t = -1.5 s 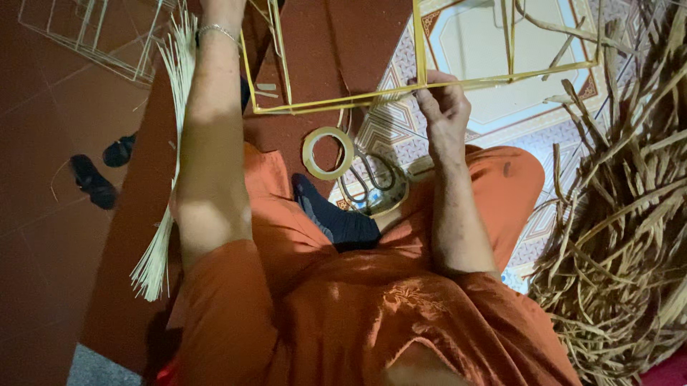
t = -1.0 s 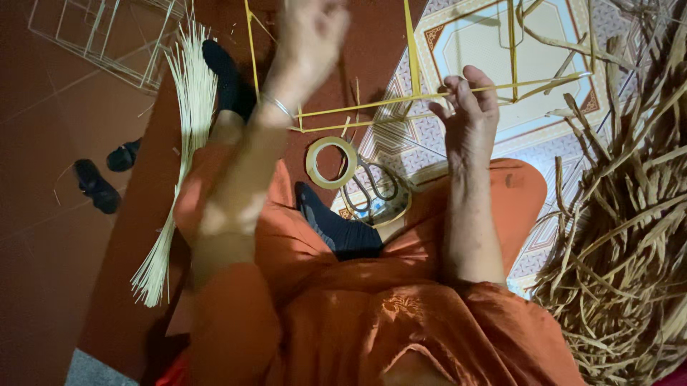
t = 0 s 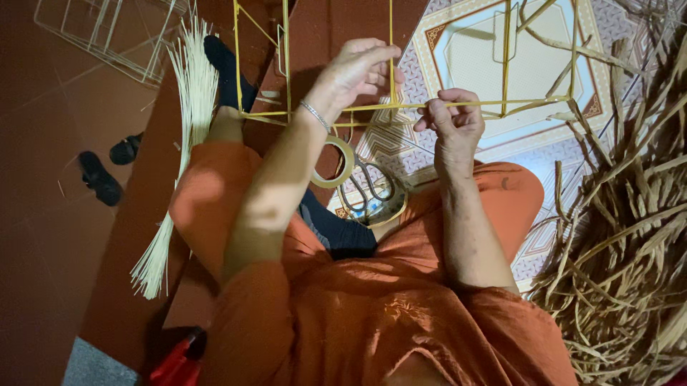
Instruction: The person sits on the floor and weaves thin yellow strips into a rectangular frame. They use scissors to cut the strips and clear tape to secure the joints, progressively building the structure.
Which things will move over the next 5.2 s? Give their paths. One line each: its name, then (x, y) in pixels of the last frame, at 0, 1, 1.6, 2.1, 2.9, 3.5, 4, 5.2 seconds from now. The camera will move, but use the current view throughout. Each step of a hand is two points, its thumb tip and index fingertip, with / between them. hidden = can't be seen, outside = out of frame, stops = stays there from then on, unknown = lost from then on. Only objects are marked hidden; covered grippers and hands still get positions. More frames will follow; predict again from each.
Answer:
yellow taped rectangular wire frame: (399, 51) (405, 77) (404, 75) (402, 74) (395, 79) (404, 79) (425, 71) (381, 47)
left hand: (395, 53)/(395, 57) (399, 89)/(390, 84) (408, 86)/(393, 81) (404, 81)/(387, 67) (394, 74)/(387, 63) (374, 131)/(372, 121) (417, 97)/(418, 100) (385, 87)/(382, 76)
right hand: (435, 104)/(443, 96) (434, 106)/(425, 112) (393, 119)/(395, 110) (378, 114)/(393, 95) (383, 112)/(385, 112) (396, 114)/(401, 111) (408, 114)/(412, 105) (430, 105)/(427, 88)

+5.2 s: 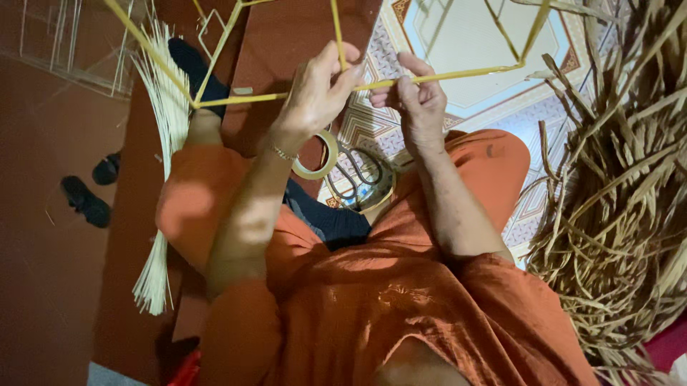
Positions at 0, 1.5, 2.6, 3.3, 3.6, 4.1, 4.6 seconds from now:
yellow taped rectangular wire frame: (349, 27) (313, 6) (312, 6) outside outside outside outside
left hand: (359, 68)/(354, 57) (318, 78)/(320, 66) (320, 81)/(320, 68) (288, 37)/(286, 35) (287, 51)/(257, 10) (292, 67)/(295, 46) (275, 81)/(288, 73)
right hand: (407, 81)/(402, 64) (488, 56)/(476, 57) (517, 28)/(486, 52) (468, 81)/(444, 84) (379, 113)/(367, 107) (359, 92)/(358, 80) (369, 30)/(376, 29)

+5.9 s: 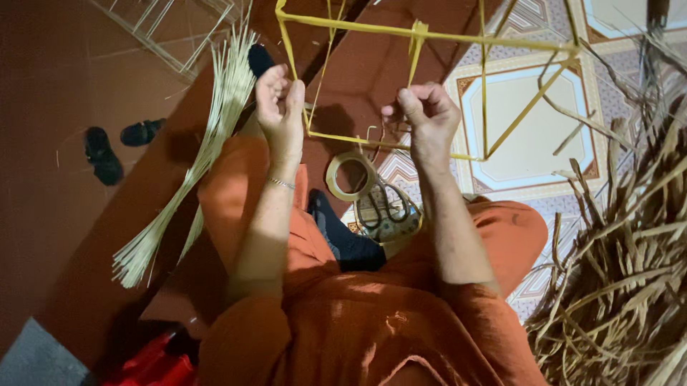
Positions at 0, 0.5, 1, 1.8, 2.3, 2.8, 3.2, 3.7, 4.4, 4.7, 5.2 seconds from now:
yellow taped rectangular wire frame: (413, 59) (405, 61) (399, 67) (398, 71) (395, 65) (363, 51) (352, 53) (354, 63) (359, 62) (350, 62) (340, 68)
left hand: (298, 84)/(288, 74) (386, 86)/(380, 65) (389, 73)/(390, 82) (384, 71)/(383, 58) (378, 107)/(381, 113) (348, 68)/(357, 78) (344, 83)/(353, 80) (326, 39)/(319, 27) (325, 72)/(329, 71) (336, 79)/(343, 36) (387, 93)/(376, 85)
right hand: (404, 91)/(404, 97) (384, 106)/(384, 108) (379, 111)/(383, 110) (376, 127)/(377, 126) (377, 131)/(393, 120) (456, 124)/(443, 116) (446, 129)/(446, 117) (453, 134)/(454, 122) (453, 137)/(449, 125) (435, 141)/(429, 131) (419, 143)/(418, 130)

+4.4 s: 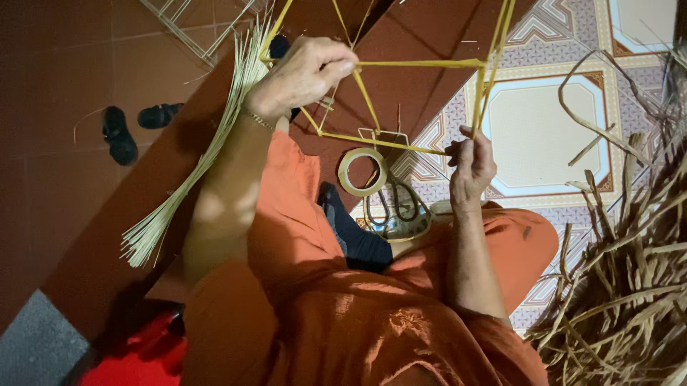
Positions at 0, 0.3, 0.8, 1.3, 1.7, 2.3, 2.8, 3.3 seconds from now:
yellow taped rectangular wire frame: (381, 59) (372, 59) (363, 63) (359, 64) (362, 65) (380, 57) (395, 55) (403, 60)
left hand: (348, 66)/(351, 66) (360, 73)/(370, 31) (409, 91)/(399, 82) (411, 98)/(392, 93) (416, 102)/(400, 105) (419, 106)/(407, 111) (373, 117)/(364, 119) (352, 108)/(345, 111)
right hand: (469, 141)/(465, 129) (449, 143)/(445, 133) (435, 143)/(435, 130) (413, 124)/(411, 122) (409, 128)/(405, 131) (400, 137)/(389, 150) (452, 106)/(457, 96) (477, 91)/(480, 92)

